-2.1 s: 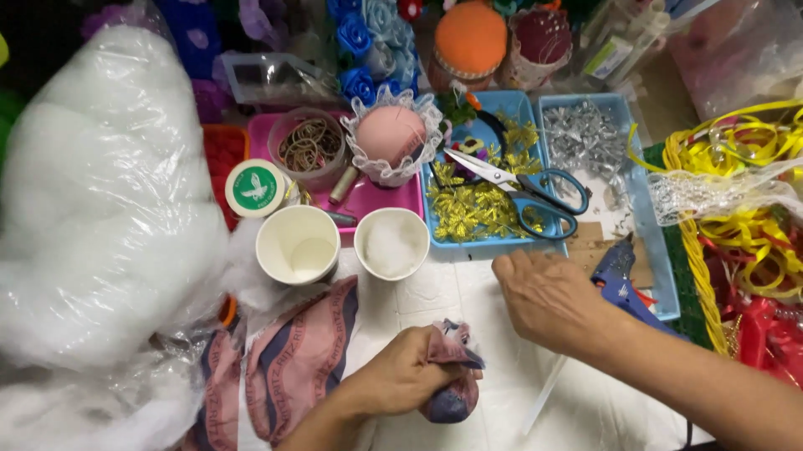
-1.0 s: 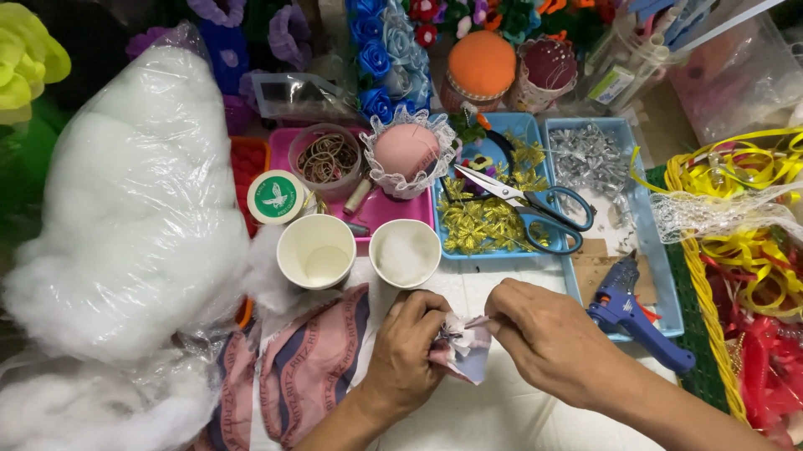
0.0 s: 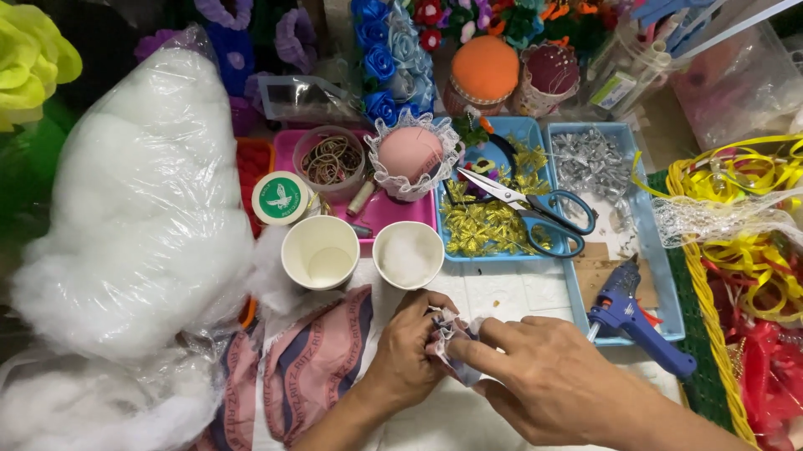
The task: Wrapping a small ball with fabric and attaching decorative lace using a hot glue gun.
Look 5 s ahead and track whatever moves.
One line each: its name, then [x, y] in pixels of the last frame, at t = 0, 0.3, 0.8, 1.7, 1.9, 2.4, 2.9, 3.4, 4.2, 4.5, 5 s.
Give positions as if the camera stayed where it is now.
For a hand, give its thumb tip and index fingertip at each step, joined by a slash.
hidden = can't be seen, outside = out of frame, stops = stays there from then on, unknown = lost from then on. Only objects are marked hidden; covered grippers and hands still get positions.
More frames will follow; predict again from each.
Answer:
pink and navy fabric-wrapped ball: [452, 347] [454, 351] [458, 338] [474, 388] [467, 385] [454, 358] [455, 365] [455, 358] [448, 348] [446, 349] [449, 358]
paper cup filled with stuffing: [409, 256] [409, 256] [404, 247] [394, 265] stops
left hand: [459, 335]/[455, 332] [447, 343]/[454, 320] [478, 350]/[454, 302] [493, 393]/[486, 351] [492, 390]/[479, 371] [463, 349]/[461, 334] [479, 368]/[457, 343] [460, 348]/[467, 341] [468, 356]/[454, 351] [466, 355]/[454, 346] [469, 357]/[462, 336]
right hand: [479, 383]/[451, 349] [453, 374]/[446, 313] [486, 334]/[477, 331] [487, 386]/[483, 389] [481, 380]/[482, 382] [488, 355]/[452, 329] [477, 372]/[475, 369] [484, 352]/[479, 325] [493, 337]/[486, 331] [460, 369]/[463, 364] [480, 381]/[475, 374]

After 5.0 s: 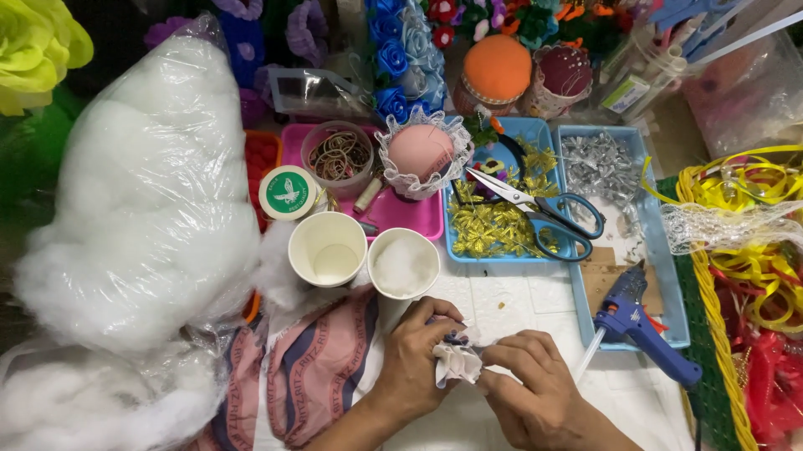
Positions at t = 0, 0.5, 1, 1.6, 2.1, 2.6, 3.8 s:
left hand: [476, 358]/[469, 337] [479, 368]/[468, 336] [494, 371]/[470, 332] [489, 370]/[471, 355] [484, 367]/[463, 352] [489, 374]/[465, 355] [487, 361]/[471, 346]
right hand: [487, 382]/[481, 375] [478, 355]/[473, 358] [450, 317]/[456, 320] [482, 365]/[476, 354] [472, 377]/[481, 371] [483, 373]/[485, 388] [485, 383]/[471, 365]

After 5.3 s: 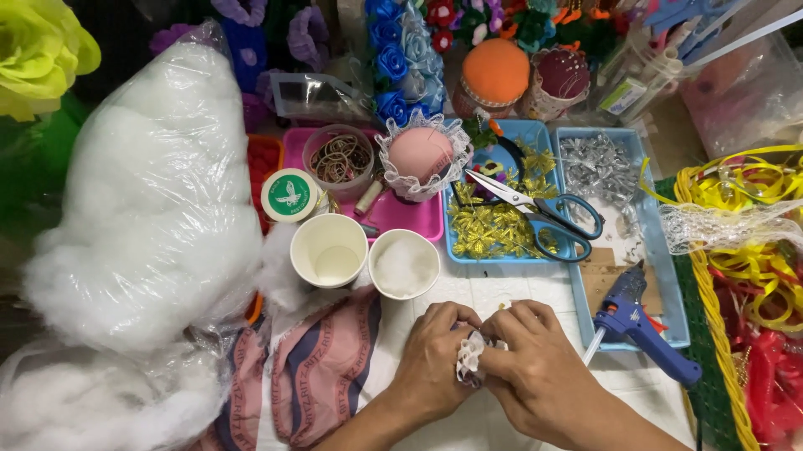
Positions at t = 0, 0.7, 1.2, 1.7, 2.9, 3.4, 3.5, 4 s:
left hand: [489, 362]/[482, 345] [499, 372]/[487, 345] [499, 375]/[492, 347] [470, 342]/[481, 343] [486, 352]/[486, 347] [482, 357]/[477, 346] [489, 369]/[478, 344] [482, 369]/[477, 338]
right hand: [484, 372]/[483, 375] [501, 368]/[498, 357] [507, 351]/[497, 352] [488, 376]/[477, 376] [501, 353]/[509, 366] [493, 366]/[491, 351] [494, 356]/[493, 356] [493, 355]/[488, 340]

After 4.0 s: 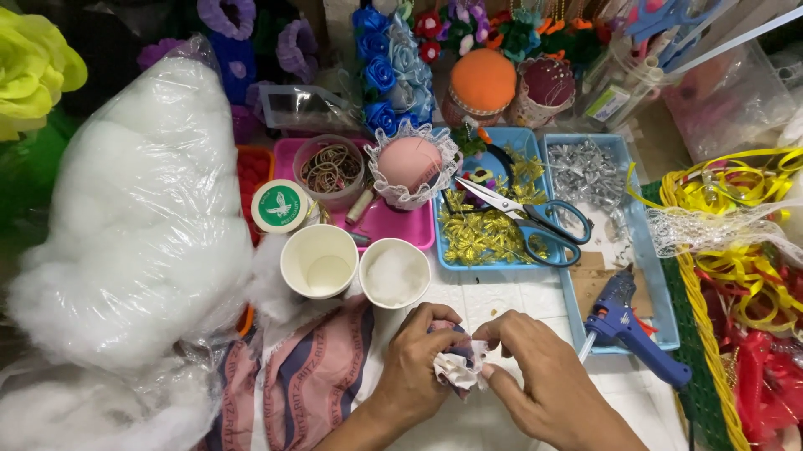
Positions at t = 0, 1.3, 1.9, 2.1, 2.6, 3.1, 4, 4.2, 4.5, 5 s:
left hand: [474, 374]/[469, 344] [469, 356]/[470, 345] [467, 354]/[469, 350] [480, 361]/[473, 346] [471, 360]/[472, 336] [472, 362]/[460, 346] [463, 361]/[467, 334] [456, 366]/[461, 339] [470, 364]/[458, 340] [467, 372]/[460, 353]
right hand: [484, 361]/[480, 346] [478, 372]/[468, 366] [465, 368]/[462, 367] [484, 367]/[481, 366] [469, 387]/[474, 358] [440, 386]/[461, 330] [465, 347]/[460, 348] [469, 350]/[470, 348] [455, 388]/[454, 336] [466, 358]/[482, 364]

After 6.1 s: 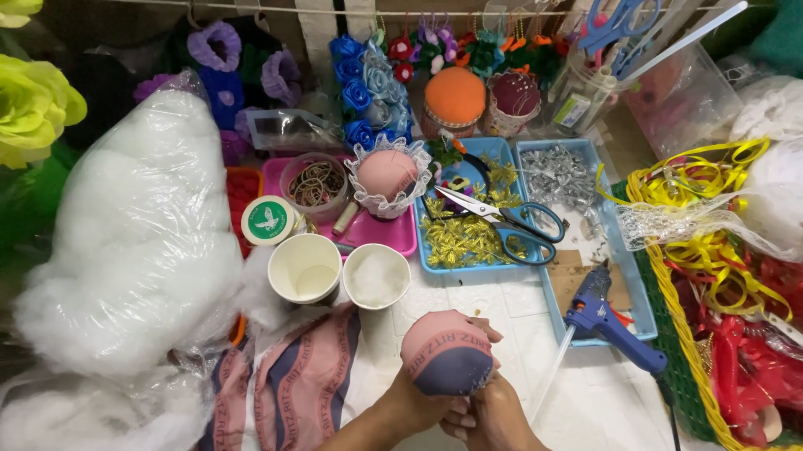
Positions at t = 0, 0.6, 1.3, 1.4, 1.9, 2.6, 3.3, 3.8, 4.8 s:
pink and navy fabric-wrapped ball: [447, 355] [435, 375] [440, 392] [444, 393] [440, 399] [442, 377] [434, 360] [442, 359] [464, 385]
left hand: [480, 377]/[494, 355] [474, 377]/[484, 342] [475, 392]/[472, 385] [479, 400]/[486, 387] [474, 385]/[474, 375] [467, 383]/[465, 368] [467, 382]/[461, 354] [470, 375]/[469, 350] [460, 371]/[464, 351]
right hand: [459, 365]/[466, 389] [542, 346]/[525, 349] [476, 356]/[456, 365] [473, 351]/[463, 370] [469, 378]/[476, 384] [478, 355]/[455, 324] [465, 354]/[447, 323] [455, 369]/[444, 303] [371, 310]/[348, 275]

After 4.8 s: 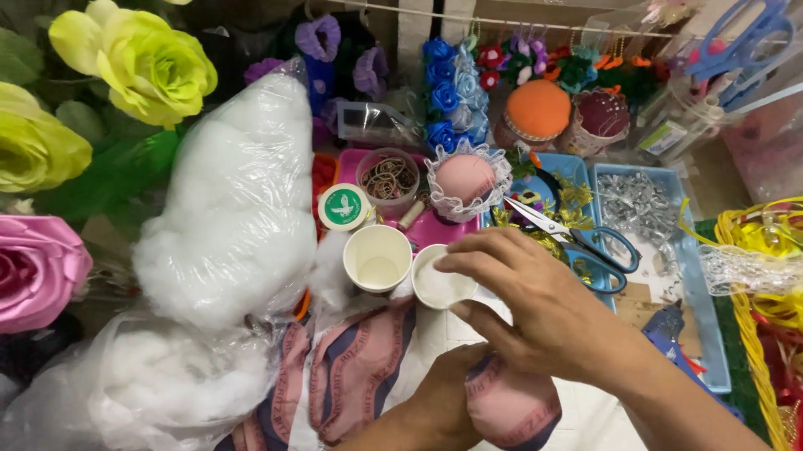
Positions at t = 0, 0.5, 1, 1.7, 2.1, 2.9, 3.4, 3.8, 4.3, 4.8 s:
pink and navy fabric-wrapped ball: [512, 401] [471, 386] [425, 369] [465, 324] [464, 328] [473, 370] [480, 403] [497, 380] [510, 386] [492, 384]
loose tuft of white stuffing: [330, 273] [389, 275] [480, 279] hidden hidden [573, 339] stops
right hand: [452, 308]/[433, 271] [328, 300]/[337, 297] [497, 297]/[484, 269] [573, 354]/[547, 332] [535, 379]/[531, 362] [517, 385]/[491, 363] [504, 405]/[499, 384] [527, 373]/[511, 349] [512, 408]/[520, 378] [517, 408]/[504, 396]

